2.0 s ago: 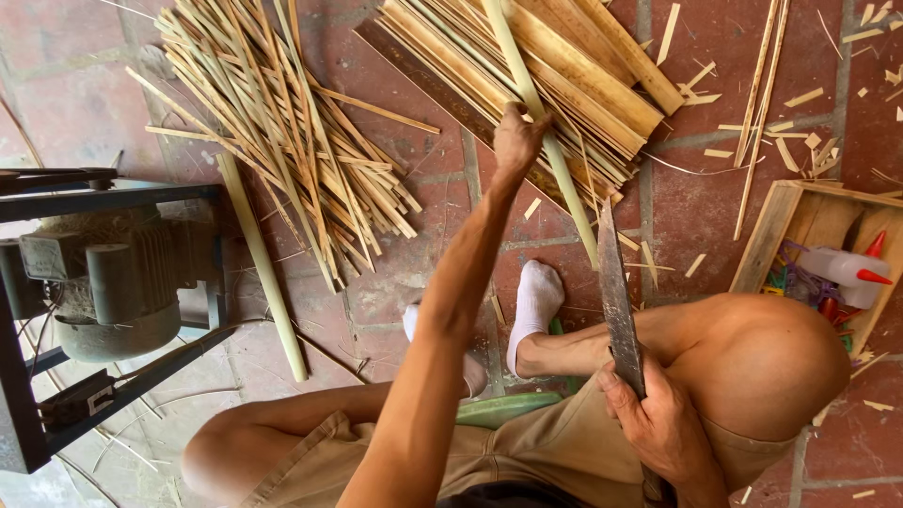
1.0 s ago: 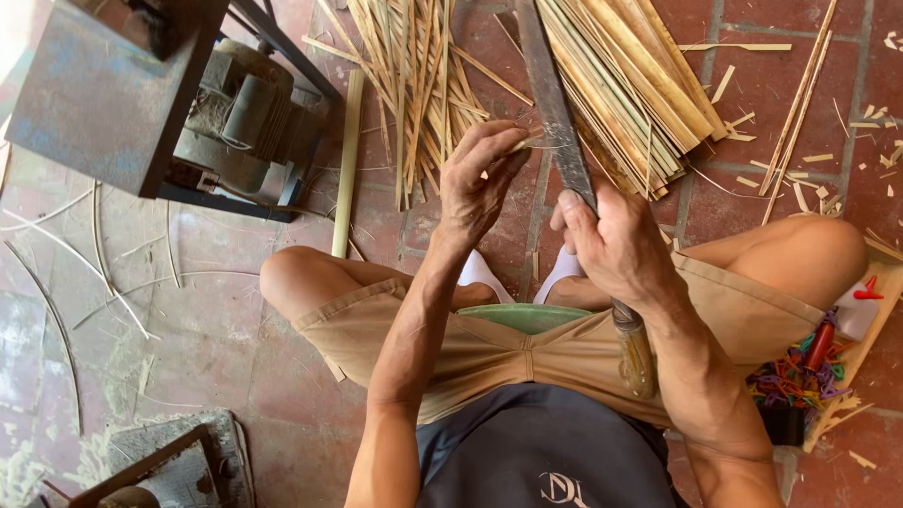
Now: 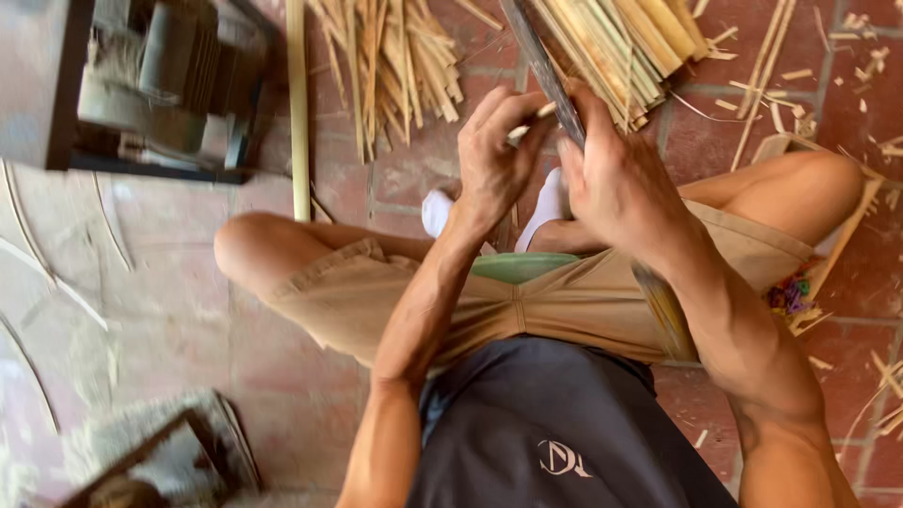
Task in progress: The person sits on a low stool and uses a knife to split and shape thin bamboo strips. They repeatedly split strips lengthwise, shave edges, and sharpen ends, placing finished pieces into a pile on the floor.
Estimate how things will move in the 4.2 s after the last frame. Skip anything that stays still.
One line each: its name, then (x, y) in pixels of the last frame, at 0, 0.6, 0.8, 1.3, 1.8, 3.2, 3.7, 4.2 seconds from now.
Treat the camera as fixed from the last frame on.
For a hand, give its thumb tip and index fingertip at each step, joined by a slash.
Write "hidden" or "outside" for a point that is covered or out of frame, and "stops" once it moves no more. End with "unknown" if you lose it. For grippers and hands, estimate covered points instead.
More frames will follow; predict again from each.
large knife with wooden handle: (586, 152) (628, 141) (629, 127) (606, 126) (626, 128) (687, 132) (868, 92) (723, 128)
pale green bamboo strip: (528, 124) (548, 90) (531, 110) (547, 105) (564, 124) (523, 41) (336, 91) (350, 138)
brown bamboo slat: (555, 10) (555, 10) (555, 10) (555, 10) (555, 10) (555, 10) (555, 10) outside
left hand: (551, 120)/(545, 104) (525, 112)/(530, 91) (529, 120)/(531, 97) (542, 128)/(546, 103) (551, 141)/(556, 118) (513, 42)/(529, 56) (338, 66)/(337, 74) (566, 110)/(560, 119)
right hand: (565, 170)/(584, 92) (606, 136)/(607, 75) (603, 107)/(592, 83) (579, 131)/(589, 86) (600, 151)/(612, 101) (661, 77)/(659, 74) (829, 16)/(824, 5) (702, 110)/(694, 132)

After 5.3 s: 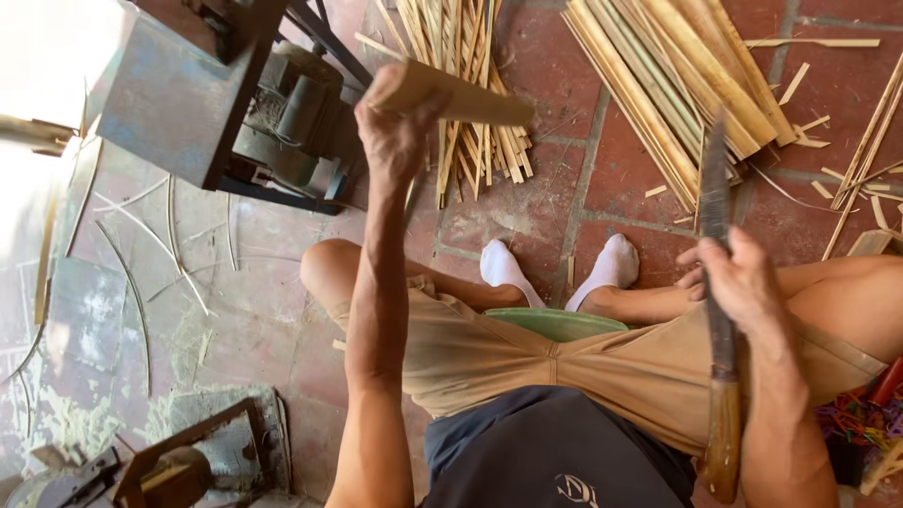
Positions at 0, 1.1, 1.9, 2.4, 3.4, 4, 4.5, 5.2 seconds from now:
large knife with wooden handle: (720, 303) (592, 273) (638, 207) (663, 231) (576, 289) (572, 233) (592, 222) (549, 244)
brown bamboo slat: (451, 96) (663, 207) (719, 145) (641, 157) (616, 176) (634, 123) (617, 152) (504, 155)
long pale bamboo strip: hidden hidden hidden hidden hidden hidden (632, 134) (612, 126)
left hand: (437, 90)/(427, 76) (570, 249)/(590, 224) (583, 203)/(590, 190) (577, 198)/(579, 183) (547, 258)/(565, 238) (549, 236)/(557, 219) (551, 172)/(553, 159) (524, 215)/(523, 193)
right hand: (706, 241)/(697, 234) (597, 286)/(619, 222) (628, 224)/(633, 224) (646, 235)/(650, 227) (577, 285)/(589, 221) (563, 233)/(569, 219) (572, 214)/(587, 219) (543, 254)/(552, 194)

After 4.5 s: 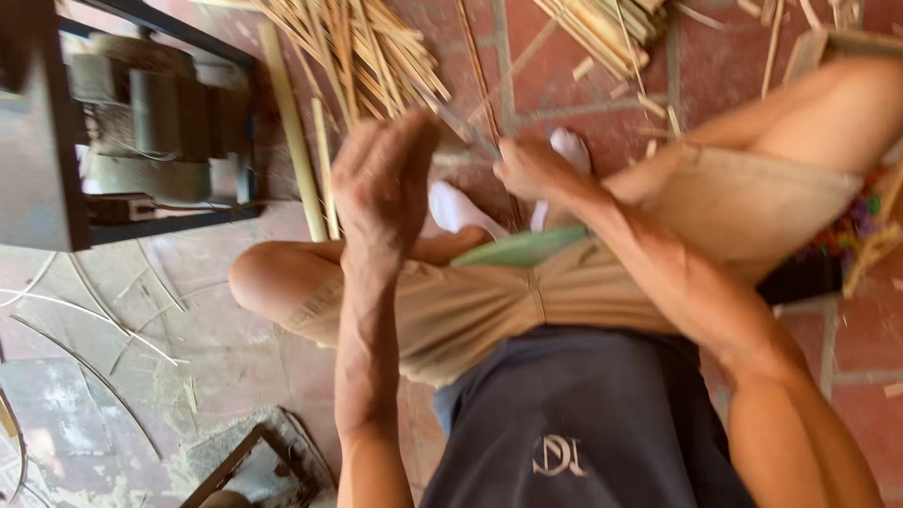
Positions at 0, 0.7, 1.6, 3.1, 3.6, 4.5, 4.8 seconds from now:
large knife with wooden handle: (515, 167) (460, 219) (473, 188) (482, 136) (433, 195) (569, 162) (510, 120)
brown bamboo slat: (437, 130) (425, 179) (431, 217) (387, 174) (385, 182) (245, 266) (374, 148)
long pale bamboo strip: (519, 63) (455, 81) stops
long pale bamboo strip: hidden hidden hidden (443, 120) (449, 100) (467, 40) (467, 40)
left hand: (434, 141)/(428, 127) (423, 196)/(408, 176) (455, 211)/(412, 172) (381, 156)/(366, 143) (399, 185)/(375, 164) (279, 223)/(264, 205) (382, 146)/(352, 134)
right hand: (492, 166)/(510, 166) (461, 229)/(443, 165) (465, 206)/(475, 205) (463, 149)/(469, 147) (417, 201)/(392, 141) (518, 131)/(523, 137) (492, 145)/(514, 163)

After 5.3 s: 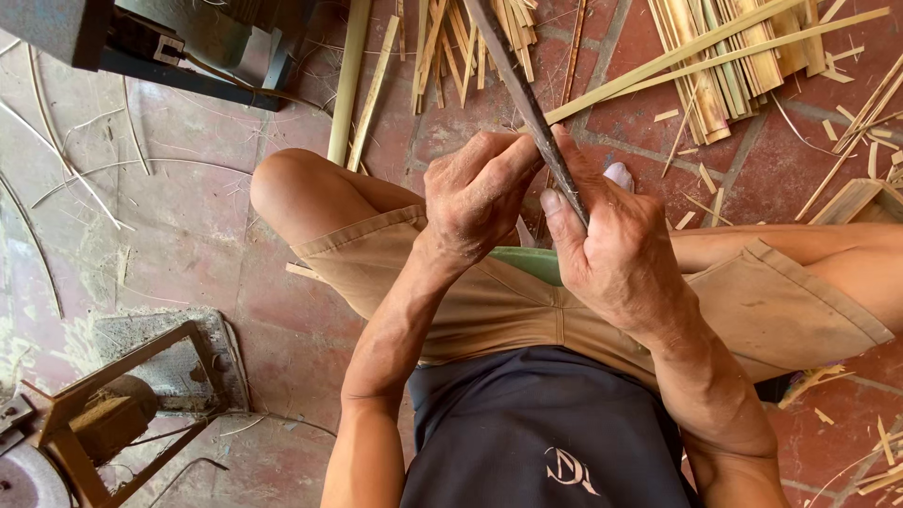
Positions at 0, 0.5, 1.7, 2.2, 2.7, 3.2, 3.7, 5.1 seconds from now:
large knife with wooden handle: (571, 198) (584, 204) outside outside outside (800, 275) (871, 196) outside
brown bamboo slat: (528, 155) (539, 161) (683, 62) (529, 64) (572, 87) (540, 71) (540, 71) (347, 60)
thin brown bamboo sliver: (571, 71) (571, 71) (571, 71) (571, 71) (571, 71) (571, 71) (571, 71) (360, 59)
long pale bamboo strip: (720, 61) (720, 61) (709, 43) (546, 93) (586, 63) (567, 63) (567, 63) (370, 70)
long pale bamboo strip: (663, 62) (663, 62) (692, 57) (535, 42) hidden hidden hidden hidden
pile of thin bamboo strips: (473, 31) (473, 31) (473, 31) (473, 31) (473, 31) outside outside outside
left hand: (536, 161)/(536, 142) (540, 170)/(542, 152) (620, 102)/(623, 90) (544, 141)/(522, 91) (571, 109)/(564, 69) (464, 61)/(467, 33) (535, 126)/(518, 106) (366, 112)/(326, 75)
right hand: (551, 201)/(559, 134) (541, 175)/(575, 74) outside outside outside (821, 243)/(790, 251) (889, 152)/(895, 149) outside

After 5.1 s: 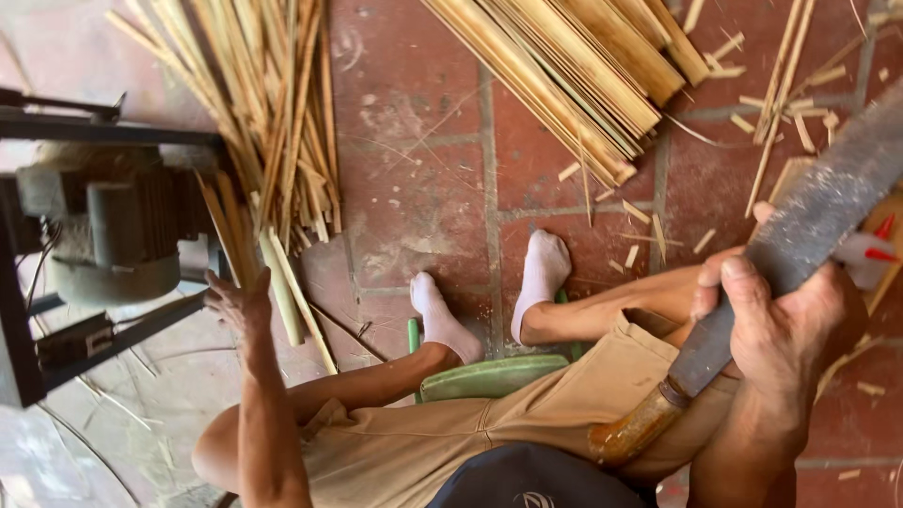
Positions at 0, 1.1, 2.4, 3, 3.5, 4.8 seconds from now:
large knife with wooden handle: (762, 275) (758, 287) outside (592, 443) outside outside
brown bamboo slat: (226, 240) (210, 295) stops
bunch of wide bamboo slats: (529, 85) (453, 117) (477, 488) stops
wide yellow bamboo slat: hidden (405, 93) (348, 415) outside outside outside
left hand: (270, 268)/(216, 261) (436, 88)/(433, 100) (336, 394)/(275, 392) (408, 503)/outside outside outside
right hand: (734, 247)/(764, 205) (732, 274)/(753, 235) outside (591, 426)/(546, 358) outside outside/(462, 452)

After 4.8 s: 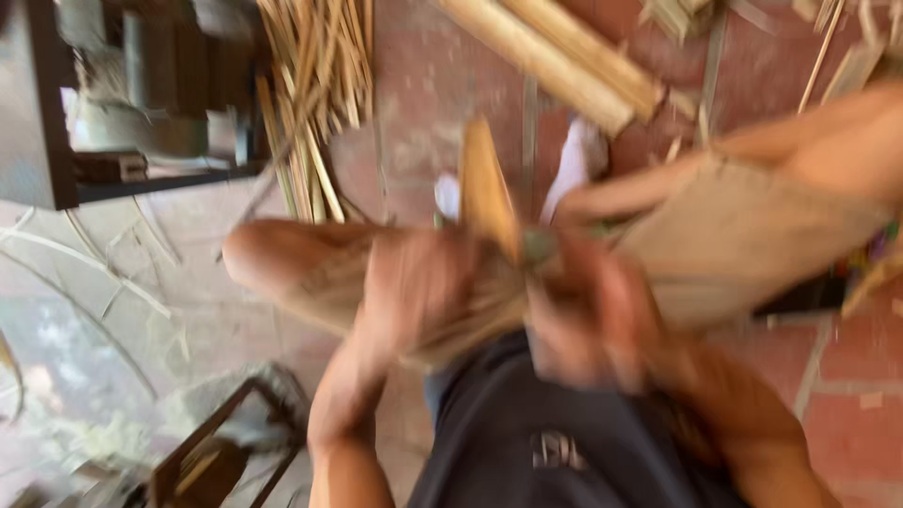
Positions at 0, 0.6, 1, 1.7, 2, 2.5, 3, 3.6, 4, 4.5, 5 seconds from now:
large knife with wooden handle: (564, 296) (543, 290) (543, 299) (541, 260) (554, 288) (542, 299) (556, 254) (537, 298) (528, 303) (551, 265) (662, 134)
wide yellow bamboo slat: (488, 190) (484, 180) (486, 192) (468, 188) (486, 171) (488, 192) (498, 152) (488, 192) (474, 201) (495, 143) (250, 137)
left hand: (491, 236)/(509, 211) (462, 225)/(471, 206) (461, 253)/(474, 225) (451, 223)/(449, 210) (463, 223)/(465, 204) (463, 244)/(473, 222) (474, 215)/(473, 198) (478, 230)/(470, 218) (481, 236)/(470, 224) (476, 180)/(473, 163) (246, 128)/(255, 144)
right hand: (511, 265)/(507, 155) (511, 307)/(516, 177) (508, 325)/(511, 193) (483, 232)/(484, 169) (510, 290)/(519, 162) (506, 326)/(521, 182) (508, 239)/(522, 131) (507, 310)/(542, 147) (507, 324)/(528, 162) (504, 228)/(540, 128) (653, 87)/(644, 31)

